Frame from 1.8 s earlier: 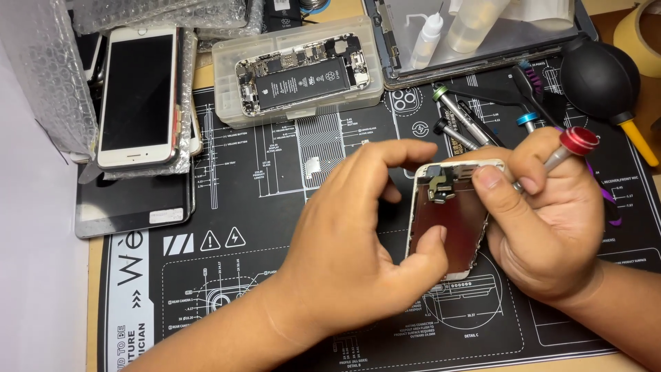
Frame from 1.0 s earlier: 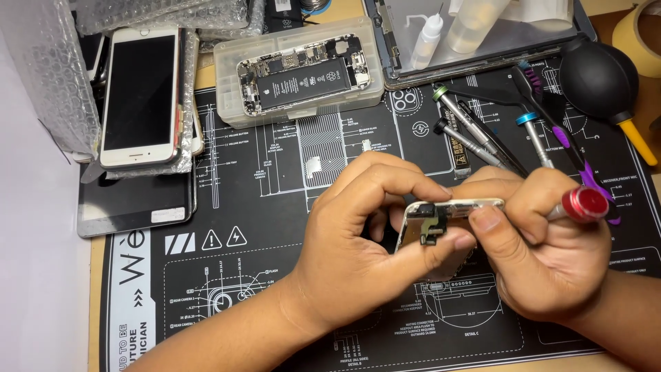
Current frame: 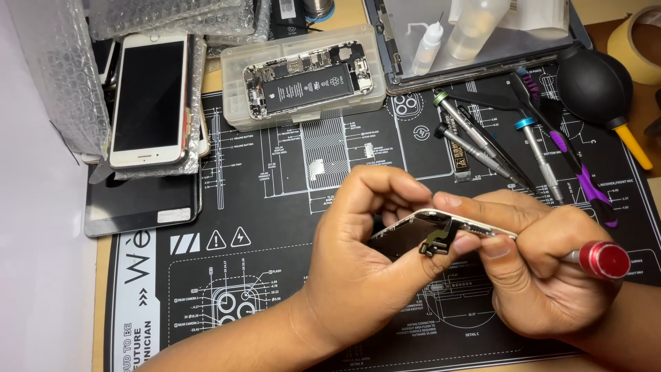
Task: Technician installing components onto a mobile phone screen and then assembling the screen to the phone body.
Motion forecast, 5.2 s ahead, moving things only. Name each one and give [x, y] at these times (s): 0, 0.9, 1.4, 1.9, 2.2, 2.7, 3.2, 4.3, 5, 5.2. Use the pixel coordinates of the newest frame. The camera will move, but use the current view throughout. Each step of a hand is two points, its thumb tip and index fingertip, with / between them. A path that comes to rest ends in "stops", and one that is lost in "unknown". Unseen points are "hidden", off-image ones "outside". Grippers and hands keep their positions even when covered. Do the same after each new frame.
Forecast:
white-framed phone screen assembly: [429, 236] [401, 280] [346, 286] [346, 284] [346, 285] [346, 284] [336, 265] [330, 254] stops
red-capped silver screwdriver: [574, 256] [553, 199] [479, 137] [442, 137] [442, 137] [439, 139] [487, 156] [442, 219] [428, 238] [423, 240]
left hand: [467, 244]/[419, 195] [447, 250]/[437, 251] [402, 281]/[394, 279] [403, 276]/[392, 275] [404, 277]/[392, 274] [403, 276]/[392, 275] [392, 237]/[384, 238] [382, 220]/[378, 225] [385, 221]/[368, 225] [384, 221]/[374, 225]
right hand: [492, 234]/[549, 272] [571, 186]/[538, 213] [450, 147]/[470, 124] [422, 151]/[468, 84] [424, 150]/[466, 86] [421, 155]/[464, 88] [455, 165]/[535, 113] [424, 228]/[469, 192] [407, 247]/[438, 231] [414, 250]/[438, 239]

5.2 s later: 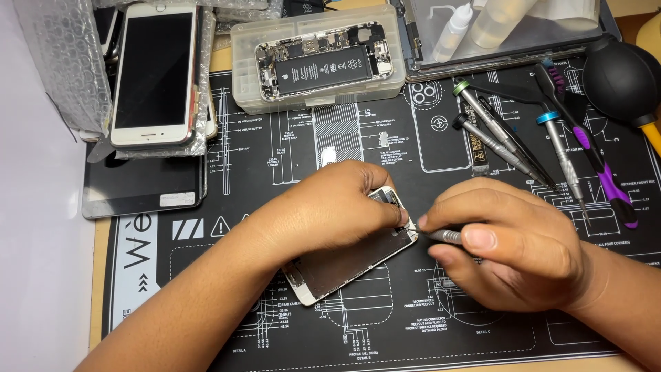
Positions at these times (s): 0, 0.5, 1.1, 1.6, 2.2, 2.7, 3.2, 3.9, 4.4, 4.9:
red-capped silver screwdriver: [454, 238] [453, 246] [447, 245] [444, 242] [444, 243] [467, 252] [485, 125] stops
right hand: [439, 248]/[477, 238] [443, 254]/[460, 250] [456, 255]/[461, 246] [430, 268]/[460, 245] [421, 263]/[457, 244] [450, 254]/[484, 255] [475, 131]/[534, 61] [471, 134]/[521, 67] [471, 132]/[525, 63] [473, 134]/[526, 64]

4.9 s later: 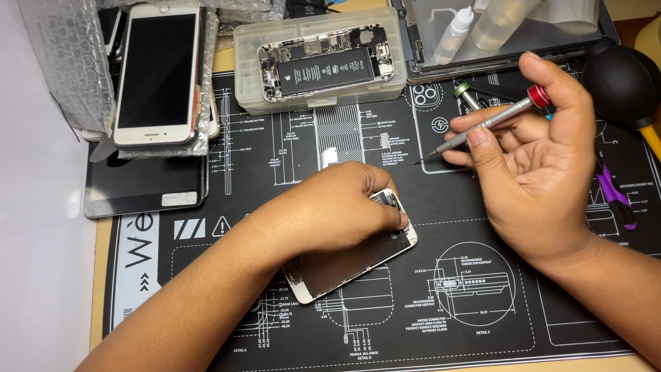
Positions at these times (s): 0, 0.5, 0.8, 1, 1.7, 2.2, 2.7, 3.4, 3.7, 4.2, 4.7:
red-capped silver screwdriver: [482, 126] [482, 126] [482, 127] [484, 126] [491, 213] [478, 211] [461, 226] [460, 221] [455, 226] stops
right hand: [474, 134]/[526, 65] [473, 134]/[524, 66] [471, 134]/[525, 66] [474, 133]/[532, 64] [476, 220]/[537, 181] [461, 221]/[508, 178] [438, 245]/[478, 216] [428, 223]/[474, 200] [426, 228]/[471, 211] [442, 229]/[470, 214] [443, 232]/[469, 214]

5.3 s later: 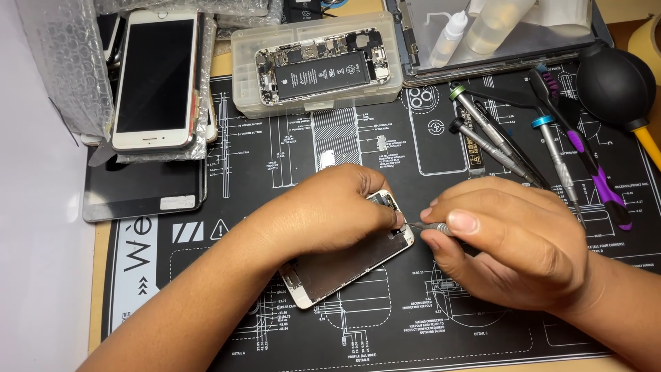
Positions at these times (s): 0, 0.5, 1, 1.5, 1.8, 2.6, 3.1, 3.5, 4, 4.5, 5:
red-capped silver screwdriver: [444, 227] [460, 223] [466, 235] [469, 127] [461, 124] [459, 128] [458, 128] [458, 128] [490, 141] [476, 214] [463, 212]
left hand: [401, 220]/[390, 226] [400, 240]/[399, 219] [409, 240]/[393, 233] [405, 242]/[396, 240] [402, 240]/[400, 239] [401, 240]/[390, 240] [402, 239]/[389, 242] [402, 240]/[388, 241] [402, 239]/[388, 242] [403, 241]/[359, 231] [403, 241]/[352, 223]
right hand: [432, 230]/[460, 220] [442, 232]/[473, 200] [447, 244]/[477, 222] [456, 139]/[505, 74] [451, 134]/[491, 68] [449, 137]/[489, 72] [449, 137]/[486, 75] [450, 136]/[488, 74] [477, 148]/[540, 75] [455, 225]/[521, 187] [445, 223]/[496, 181]

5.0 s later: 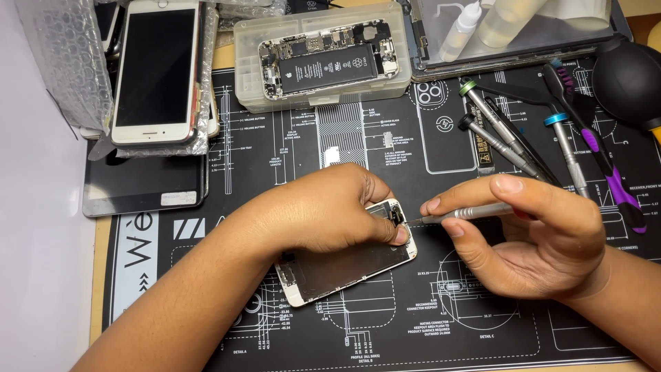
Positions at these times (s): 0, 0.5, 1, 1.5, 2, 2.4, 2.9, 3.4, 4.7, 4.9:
white-framed phone screen assembly: [343, 252] [342, 254] [344, 256] [370, 274] [381, 270] [383, 268] [381, 267] [384, 268] [382, 274] [383, 274]
red-capped silver screwdriver: [473, 213] [460, 227] [453, 230] [483, 234] [486, 210] [487, 195] [525, 191] [482, 157] [426, 172] [426, 172]
left hand: [408, 241]/[357, 222] [407, 240]/[361, 229] [409, 238]/[367, 233] [431, 248]/[391, 250] [438, 233]/[413, 218] [436, 224]/[418, 224] [436, 230]/[415, 223] [432, 258]/[422, 241] [423, 277]/[410, 256] [425, 278]/[394, 251]
right hand: [454, 224]/[510, 181] [434, 242]/[479, 213] [433, 231]/[468, 216] [465, 237]/[492, 214] [464, 213]/[498, 165] [462, 198]/[515, 148] [472, 203]/[604, 121] [463, 165]/[458, 128] [468, 174]/[455, 148] [460, 183]/[451, 154]

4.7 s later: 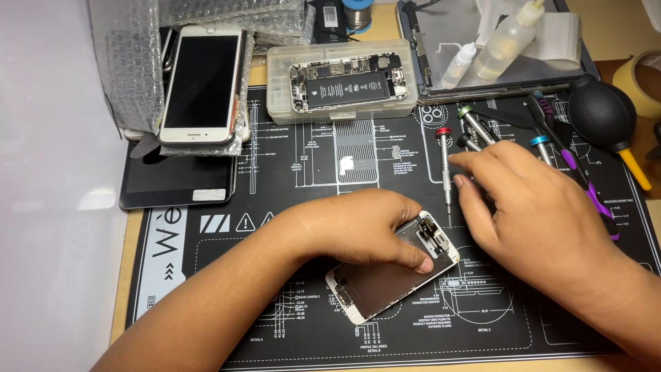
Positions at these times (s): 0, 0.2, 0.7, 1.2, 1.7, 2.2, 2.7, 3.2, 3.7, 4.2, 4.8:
white-framed phone screen assembly: [391, 268] [392, 268] [390, 267] [388, 266] [350, 295] [300, 195] [319, 106] [298, 108] [326, 111] [313, 95] [325, 94]
open phone body with battery: [348, 83] [348, 83] [348, 83] [347, 85] [396, 113] [392, 232] [365, 252] [373, 243] [382, 239] [389, 248] [364, 251]
left hand: [429, 268]/[416, 253] [430, 270]/[401, 248] [428, 265]/[407, 243] [426, 265]/[400, 241] [391, 299]/[369, 266] [298, 204]/[334, 170] [302, 114]/[290, 73] [280, 71]/[283, 61] [318, 108]/[320, 89] [331, 116]/[315, 71] [335, 136]/[313, 95]
right hand: [466, 182]/[455, 160] [460, 189]/[452, 165] [353, 111]/[334, 27] [359, 121]/[336, 49] [409, 161]/[390, 79] [392, 268]/[400, 210] [360, 289]/[372, 222] [367, 278]/[385, 211] [367, 261]/[404, 211] [386, 310]/[413, 209] [388, 333]/[368, 253]

